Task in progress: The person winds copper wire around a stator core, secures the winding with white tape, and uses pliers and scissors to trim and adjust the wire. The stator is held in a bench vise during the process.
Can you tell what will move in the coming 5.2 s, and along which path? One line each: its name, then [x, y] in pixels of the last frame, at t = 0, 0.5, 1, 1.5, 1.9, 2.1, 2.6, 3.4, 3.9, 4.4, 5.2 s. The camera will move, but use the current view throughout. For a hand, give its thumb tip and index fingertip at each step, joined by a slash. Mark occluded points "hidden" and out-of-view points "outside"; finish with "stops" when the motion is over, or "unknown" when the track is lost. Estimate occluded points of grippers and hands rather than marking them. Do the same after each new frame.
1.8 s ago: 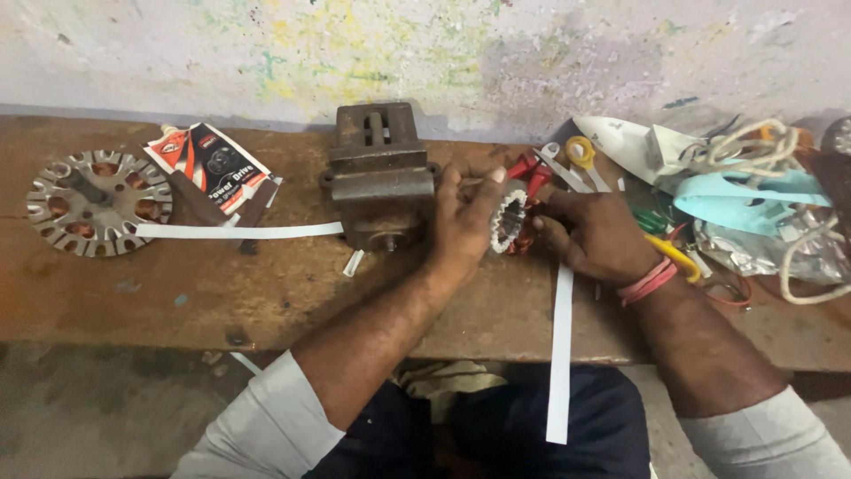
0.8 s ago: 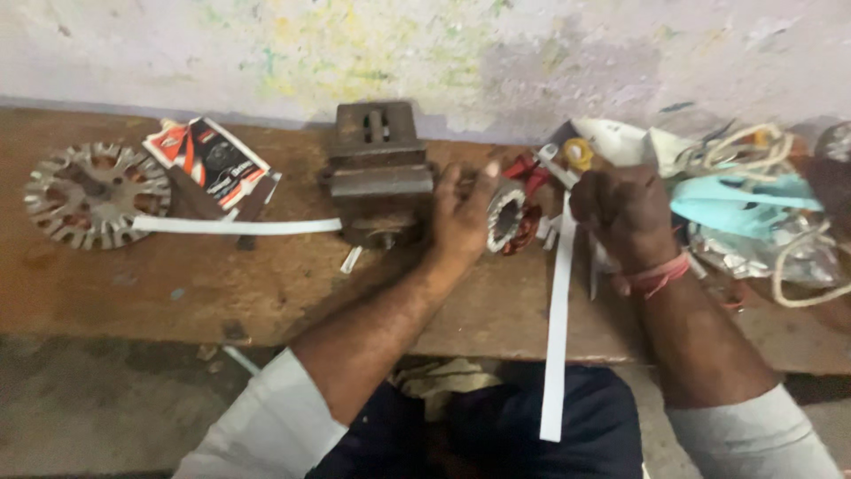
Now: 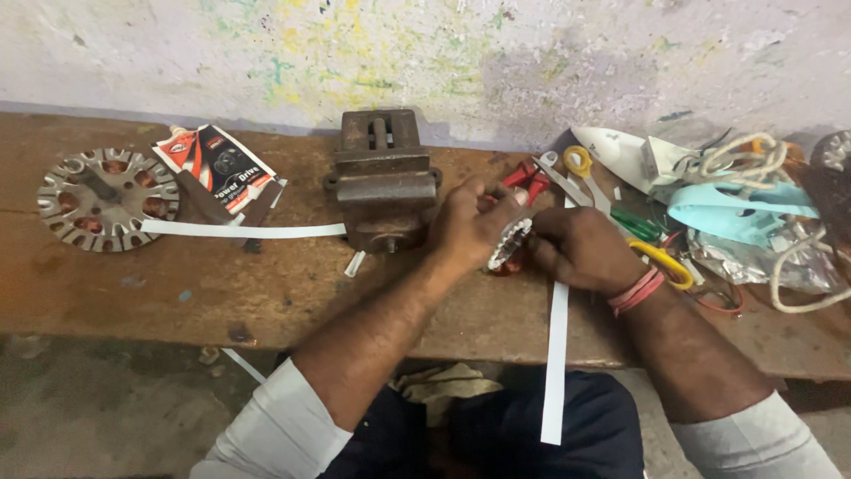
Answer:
small stator core with copper windings: [508, 242] [505, 244] [506, 243] [507, 244] [511, 218] [516, 218] [512, 215] [522, 200] [564, 235] [567, 227] [554, 231]
left hand: [519, 203]/[505, 202] [522, 201]/[508, 204] [521, 202]/[510, 203] [520, 205]/[510, 203] [503, 193]/[502, 173] [512, 199]/[508, 174] [512, 198]/[503, 172] [543, 219]/[523, 183] [581, 288]/[583, 232] [537, 209]/[531, 181] [519, 205]/[518, 190]
right hand: [536, 250]/[534, 240] [537, 251]/[524, 239] [530, 244]/[526, 198] [532, 244]/[526, 207] [557, 215]/[560, 203] [535, 229]/[546, 212] [568, 212]/[559, 204] [565, 220]/[547, 178] [601, 232]/[531, 186] [644, 186]/[543, 184] [615, 222]/[543, 178]

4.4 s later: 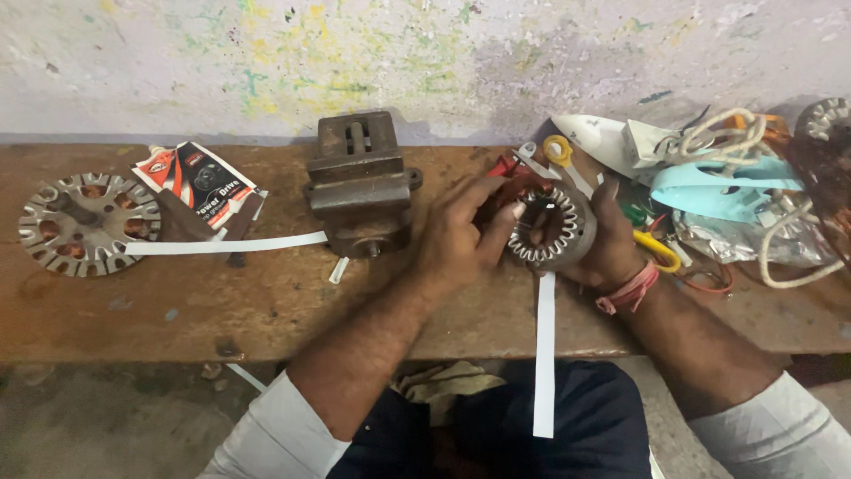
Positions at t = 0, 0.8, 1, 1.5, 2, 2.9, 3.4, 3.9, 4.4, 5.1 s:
small stator core with copper windings: [547, 224] [532, 229] [511, 252] [491, 248] [501, 269] [484, 267] stops
left hand: [515, 207]/[508, 179] [497, 204]/[495, 189] [506, 220]/[516, 206] [482, 232]/[481, 193] [512, 302]/[522, 228] [473, 287]/[482, 250] [495, 210]/[492, 206] [438, 109]/[429, 104] [487, 286]/[487, 247] [481, 265]/[486, 244]
right hand: [623, 177]/[524, 180] [592, 217]/[521, 175] [590, 228]/[525, 194] [524, 271]/[511, 222] [547, 237]/[533, 232] [514, 294]/[512, 231] [537, 165]/[531, 157] [751, 146]/[775, 124] [501, 298]/[497, 250] [500, 265]/[498, 264]

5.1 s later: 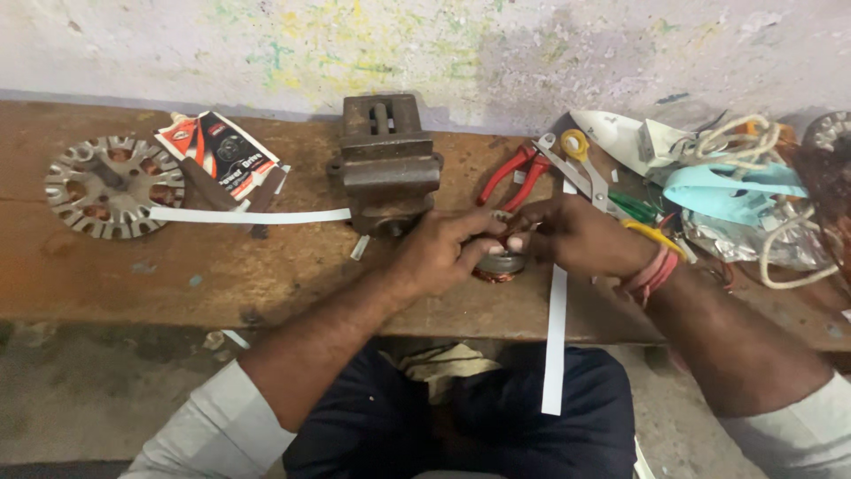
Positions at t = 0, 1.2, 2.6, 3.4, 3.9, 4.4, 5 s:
left hand: [495, 246]/[501, 225] [513, 268]/[515, 218] [515, 255]/[516, 229] [513, 248]/[511, 239] [477, 242]/[487, 225] [482, 246]/[488, 244] [481, 244]/[486, 211]
right hand: [513, 246]/[510, 246] [551, 241]/[548, 216] [537, 250]/[516, 231] [548, 240]/[516, 233] [513, 266]/[506, 223] [507, 244]/[498, 248] [517, 258]/[508, 224]

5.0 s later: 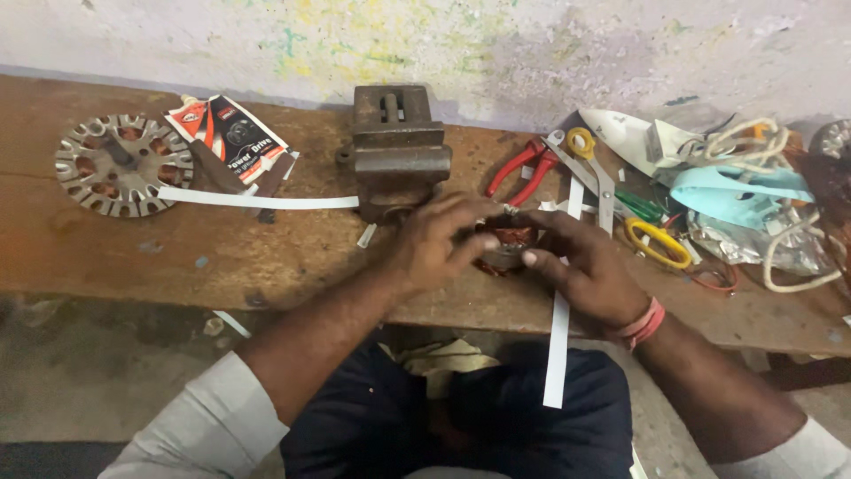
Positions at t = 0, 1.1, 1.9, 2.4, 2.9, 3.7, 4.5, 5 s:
small stator core with copper windings: [507, 242] [504, 241] [504, 241] [509, 242] [533, 213] [517, 243] [502, 245] [504, 244]
left hand: [490, 242]/[496, 209] [457, 246]/[469, 206] [474, 271]/[476, 211] [528, 270]/[538, 177] [523, 198]/[494, 134] [468, 447]/[469, 433] [488, 235]/[501, 203] [497, 246]/[502, 225]
right hand: [525, 256]/[517, 222] [587, 226]/[590, 184] [615, 100]/[612, 92] [688, 174]/[711, 113] [574, 258]/[569, 228] [529, 229]/[531, 220] [523, 254]/[507, 223] [524, 252]/[515, 232]

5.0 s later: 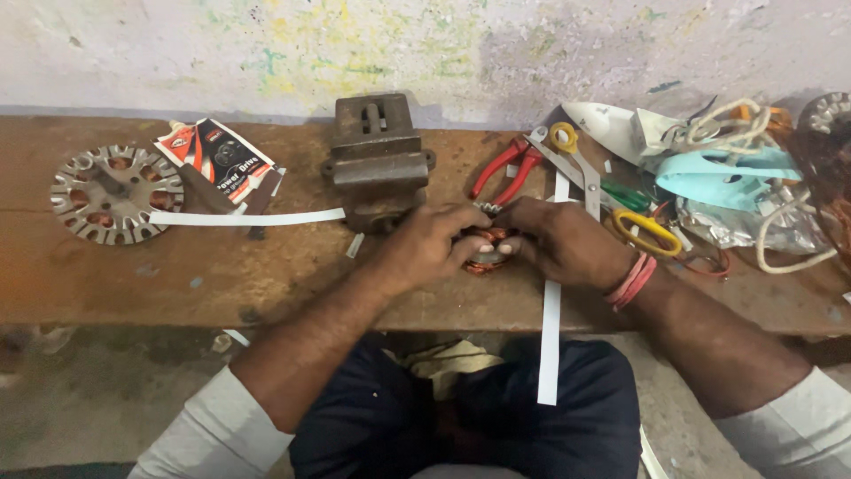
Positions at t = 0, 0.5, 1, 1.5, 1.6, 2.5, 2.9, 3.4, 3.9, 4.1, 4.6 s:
left hand: [482, 244]/[486, 223] [483, 237]/[485, 226] [480, 243]/[484, 205] [488, 248]/[499, 222] [483, 249]/[501, 229] [514, 267]/[513, 224] [492, 275]/[498, 241] [504, 260]/[496, 247] [493, 252]/[495, 235] [469, 233]/[479, 193] [445, 245]/[469, 176]
right hand: [508, 248]/[499, 228] [507, 246]/[496, 231] [524, 240]/[513, 205] [525, 242]/[510, 221] [535, 251]/[513, 229] [537, 248]/[536, 217] [526, 271]/[522, 242] [515, 261]/[499, 252] [514, 253]/[504, 243] [535, 231]/[525, 223] [476, 268]/[478, 240]

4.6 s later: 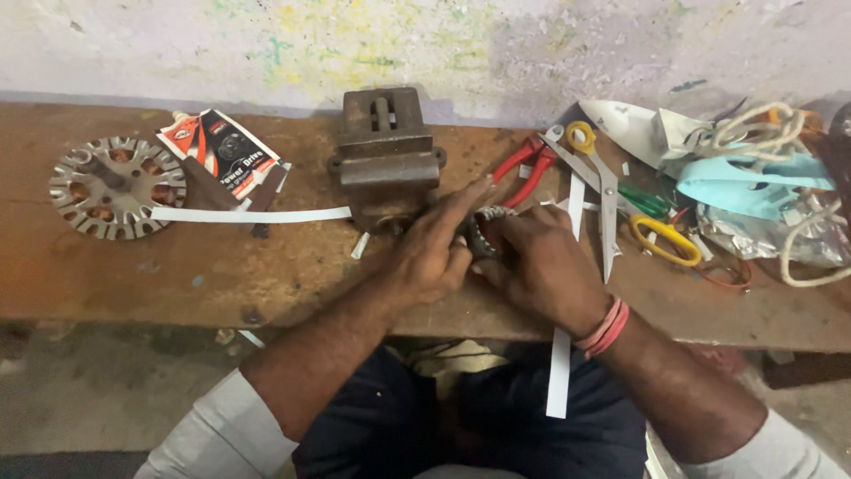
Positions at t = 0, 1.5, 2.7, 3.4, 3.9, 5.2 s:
small stator core with copper windings: [489, 236] [489, 245] [529, 260] [566, 184] [545, 167] [335, 105]
dark metal bench vise: [387, 161] [387, 161] [387, 161] [387, 161] [387, 161] [407, 165]
left hand: [455, 246]/[483, 175] [497, 293]/[488, 237] [604, 218]/[584, 209] [549, 235]/[521, 155] [561, 176]/[527, 79] [262, 25]/[293, 11]
right hand: [486, 270]/[490, 241] [572, 215]/[585, 178] [573, 281]/[535, 228] [578, 218]/[578, 197] [566, 239]/[575, 197] [458, 206]/[420, 137]

